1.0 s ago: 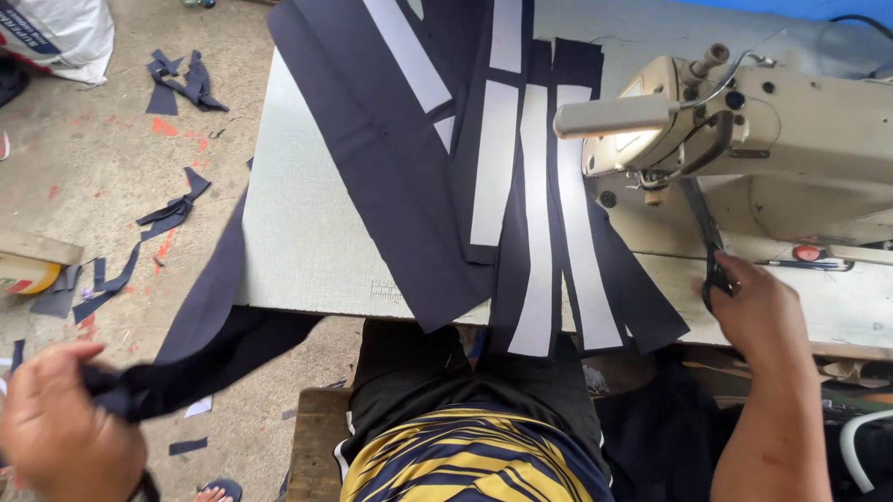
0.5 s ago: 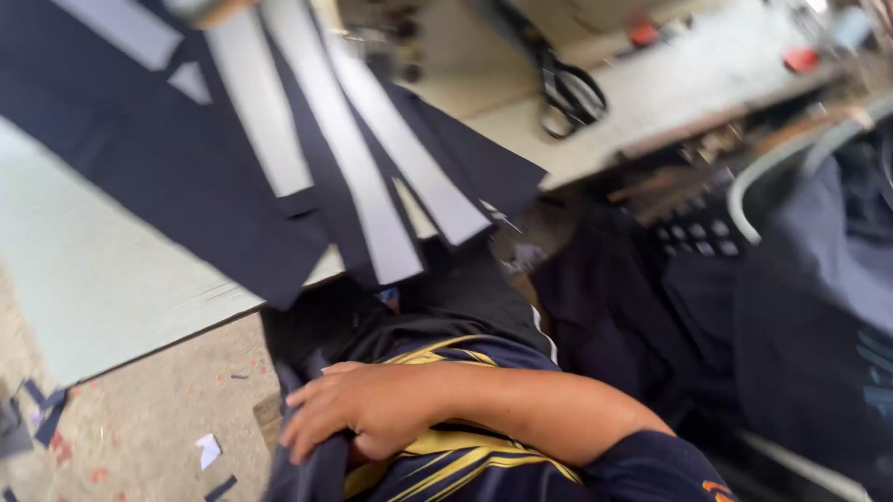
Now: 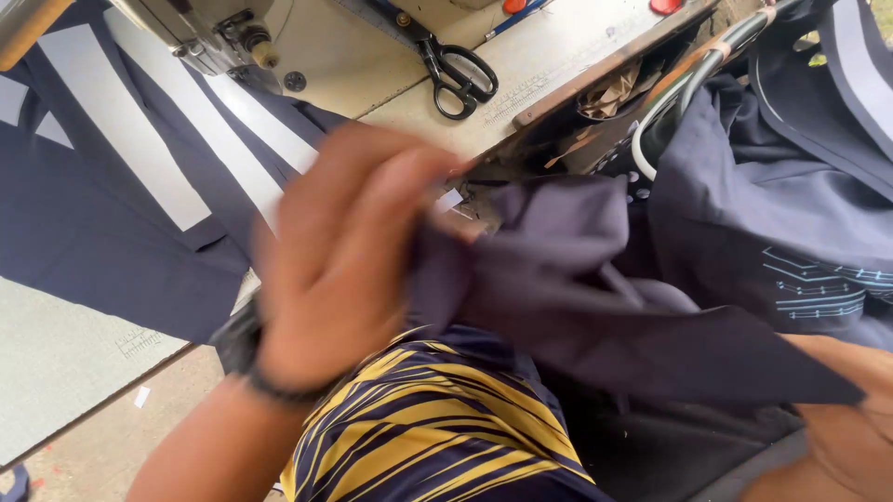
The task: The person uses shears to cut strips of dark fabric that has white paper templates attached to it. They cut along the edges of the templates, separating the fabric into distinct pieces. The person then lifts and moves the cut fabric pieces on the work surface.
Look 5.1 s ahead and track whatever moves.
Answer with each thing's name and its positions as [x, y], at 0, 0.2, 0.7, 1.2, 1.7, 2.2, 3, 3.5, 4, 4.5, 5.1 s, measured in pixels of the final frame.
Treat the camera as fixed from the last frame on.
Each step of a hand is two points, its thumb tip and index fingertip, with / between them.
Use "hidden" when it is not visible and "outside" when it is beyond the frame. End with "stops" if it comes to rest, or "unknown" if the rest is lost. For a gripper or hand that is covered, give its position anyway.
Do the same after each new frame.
plain dark fabric offcut strip: [586, 307] [612, 264] [553, 262] hidden hidden hidden hidden hidden hidden hidden hidden
wide dark fabric panel with two white templates: [91, 237] [91, 237] [91, 237] [8, 228] outside outside outside outside hidden hidden hidden
wide dark fabric panel with two white templates: [119, 119] [119, 119] [119, 119] [119, 119] [51, 85] [45, 77] [167, 286] [14, 218] [54, 217] [66, 213] outside
left hand: [397, 186]/[453, 170] [557, 114]/[563, 91] [234, 267]/[207, 230] [117, 292]/[64, 281] [52, 300]/[14, 300] [82, 219]/[17, 185] outside outside outside outside [98, 266]/[48, 234]
right hand: [775, 368]/[721, 334] [678, 325]/[691, 329] [557, 329]/[582, 303] [203, 257]/[210, 225] [121, 161]/[103, 123] [74, 105]/[88, 118] [292, 367]/[280, 338] [170, 326]/[174, 305] [143, 273]/[128, 241] [162, 270]/[159, 259] [186, 283]/[165, 259]

